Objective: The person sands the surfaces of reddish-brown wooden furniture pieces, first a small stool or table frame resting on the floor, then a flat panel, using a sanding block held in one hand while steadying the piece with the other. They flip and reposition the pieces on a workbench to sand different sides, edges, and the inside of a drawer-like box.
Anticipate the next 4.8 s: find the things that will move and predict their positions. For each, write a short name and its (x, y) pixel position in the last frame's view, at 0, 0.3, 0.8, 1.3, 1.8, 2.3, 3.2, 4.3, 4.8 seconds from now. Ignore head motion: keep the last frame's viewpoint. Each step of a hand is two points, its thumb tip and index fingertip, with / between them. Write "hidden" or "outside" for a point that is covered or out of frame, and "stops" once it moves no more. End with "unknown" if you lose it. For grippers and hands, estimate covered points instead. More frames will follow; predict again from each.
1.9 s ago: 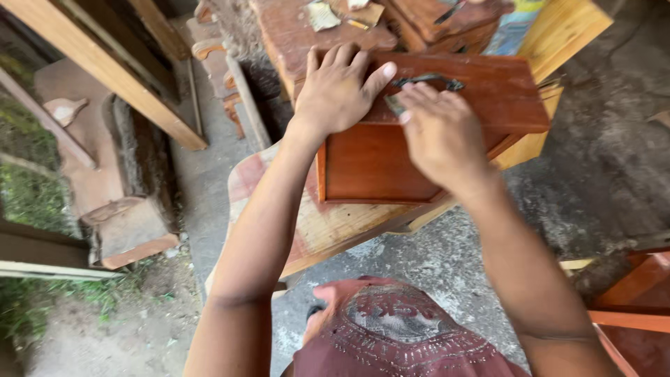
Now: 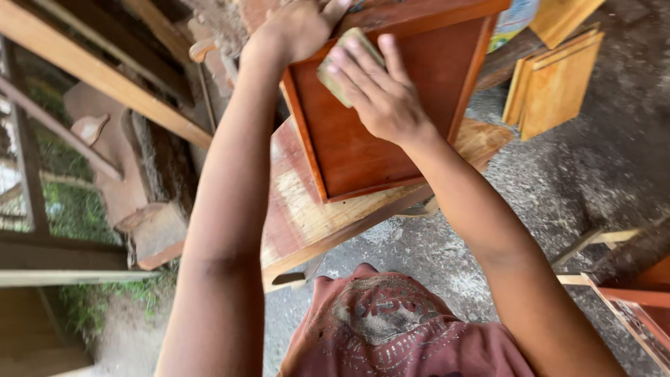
reddish-brown wooden drawer: (382, 89) (382, 89) (375, 77) (383, 91) (395, 90) (401, 88) (393, 83) (366, 103) (379, 88)
folded sandpaper pad: (349, 65) (532, 27) (431, 173) (463, 87) (496, 154) (456, 165) (441, 121) (431, 171) (427, 159)
left hand: (339, 11)/(342, 4) (365, 14)/outside (359, 8)/outside (418, 13)/(396, 4) (416, 41)/(385, 30) (385, 33)/(382, 35) (381, 36)/(376, 34) (335, 47)/(331, 49) (371, 36)/(357, 37)
right hand: (362, 80)/(351, 62) (526, 28)/outside (430, 172)/(433, 159) (457, 100)/(466, 81) (497, 158)/(495, 144) (456, 167)/(459, 143) (443, 139)/(432, 128) (433, 170)/(427, 161) (430, 144)/(428, 134)

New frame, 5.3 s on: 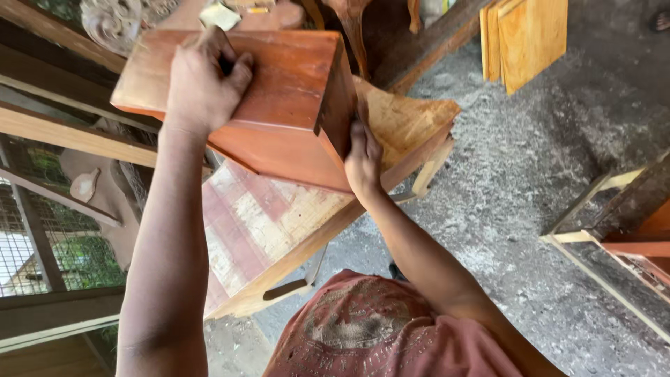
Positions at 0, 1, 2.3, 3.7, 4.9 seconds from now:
folded sandpaper pad: (358, 120) (351, 102) (279, 87) outside outside
left hand: (241, 61)/(223, 62) (252, 56)/(233, 55) (259, 42)/(243, 44) (260, 47)/(241, 50) (259, 49)/(241, 52)
right hand: (360, 130)/(353, 114) (350, 108)/(351, 75) (289, 104)/(277, 97) outside outside

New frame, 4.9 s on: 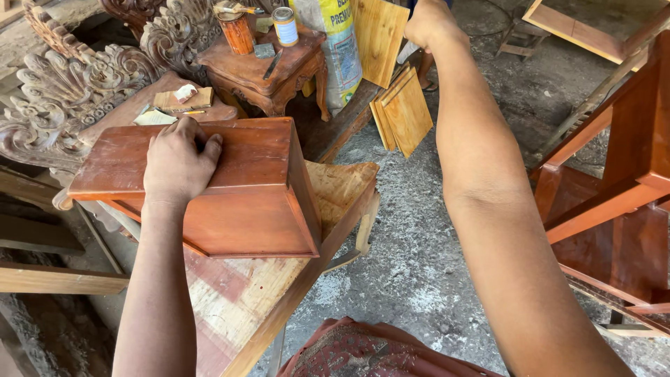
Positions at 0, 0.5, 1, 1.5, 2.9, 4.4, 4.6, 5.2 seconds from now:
folded sandpaper pad: (406, 50) (409, 58) (402, 61) (374, 76) (248, 144) (267, 129) (249, 170) (251, 172)
left hand: (216, 140)/(199, 144) (216, 140)/(199, 144) (218, 139)/(201, 144) (218, 139)/(200, 144) (218, 139)/(200, 144) (220, 137)/(202, 137) (221, 136)/(203, 128) (215, 143)/(196, 145)
right hand: (415, 28)/(419, 19) (422, 40)/outside (411, 43)/outside (367, 53)/(384, 11) (253, 151)/(239, 141) (258, 151)/(247, 139) (265, 177)/(245, 165) (252, 190)/(242, 177)

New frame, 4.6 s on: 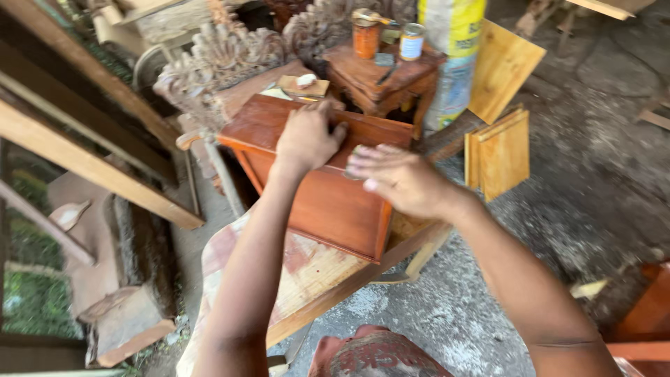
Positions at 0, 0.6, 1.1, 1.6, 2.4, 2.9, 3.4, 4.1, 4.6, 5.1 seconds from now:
reddish-brown wooden drawer: (319, 176) (325, 175) (321, 165) (338, 160) (361, 157) (366, 160) (363, 159) (358, 167) (361, 163) (364, 158)
folded sandpaper pad: (361, 162) (368, 164) (394, 180) (390, 206) (411, 237) (408, 247) (405, 248) (392, 269) (438, 212) (458, 149)
left hand: (344, 126)/(331, 115) (338, 131)/(323, 128) (331, 129)/(315, 131) (353, 136)/(338, 136) (384, 121)/(367, 121) (381, 118)/(368, 119) (373, 118)/(361, 118) (371, 118)/(363, 122) (390, 120)/(376, 118) (383, 115)/(352, 88)
right hand: (374, 173)/(359, 157) (364, 180)/(359, 167) (394, 194)/(400, 172) (379, 233)/(394, 210) (413, 233)/(428, 219) (411, 241)/(423, 231) (413, 241)/(426, 233) (390, 268)/(398, 259) (428, 217)/(430, 200) (436, 159)/(437, 147)

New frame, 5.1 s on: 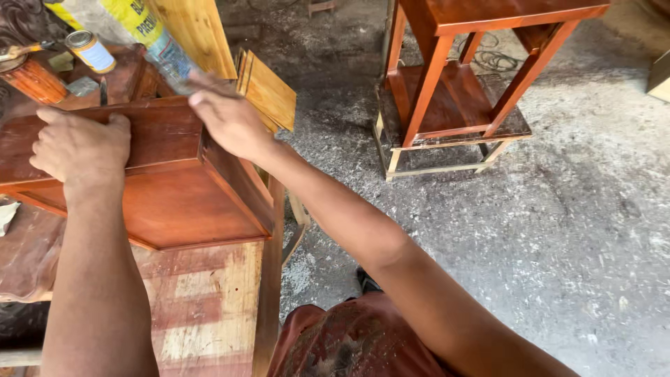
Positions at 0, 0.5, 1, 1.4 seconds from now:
reddish-brown wooden drawer: (147, 173) (136, 209) (146, 212) (136, 218)
folded sandpaper pad: (201, 86) (159, 221) (134, 230) (110, 199)
left hand: (116, 122)/(46, 122) (85, 154)/(61, 133) (118, 172)/(105, 153) (83, 182)/(44, 180)
right hand: (194, 106)/(185, 99) (172, 258)/(156, 236) (163, 249)/(137, 234) (139, 223)/(121, 212)

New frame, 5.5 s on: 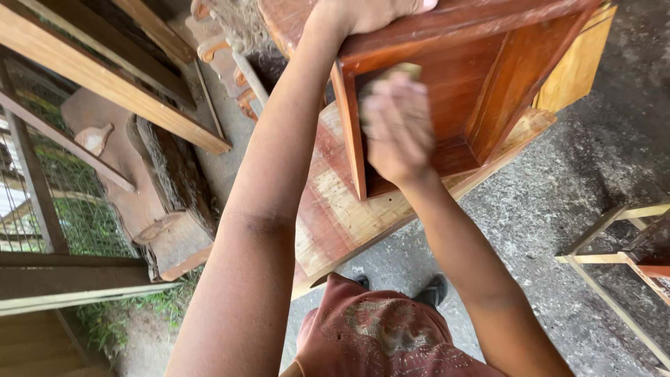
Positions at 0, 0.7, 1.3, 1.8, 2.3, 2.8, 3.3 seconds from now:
reddish-brown wooden drawer: (445, 89) (448, 85) (464, 103) (495, 117) stops
folded sandpaper pad: (389, 89) (374, 83) (538, 218) (633, 258) (648, 265) (639, 234) (548, 159)
left hand: (430, 3)/(411, 3) (432, 19)/outside (437, 64)/(434, 5) (416, 140)/(387, 112) (531, 188)/(526, 190) (539, 196)/(544, 176) (536, 196)/(526, 162)
right hand: (381, 118)/(379, 102) (379, 106)/(381, 82) (544, 228)/(548, 212) (624, 262)/(627, 251) (662, 264)/(667, 260) (646, 229)/(653, 224) (559, 159)/(561, 158)

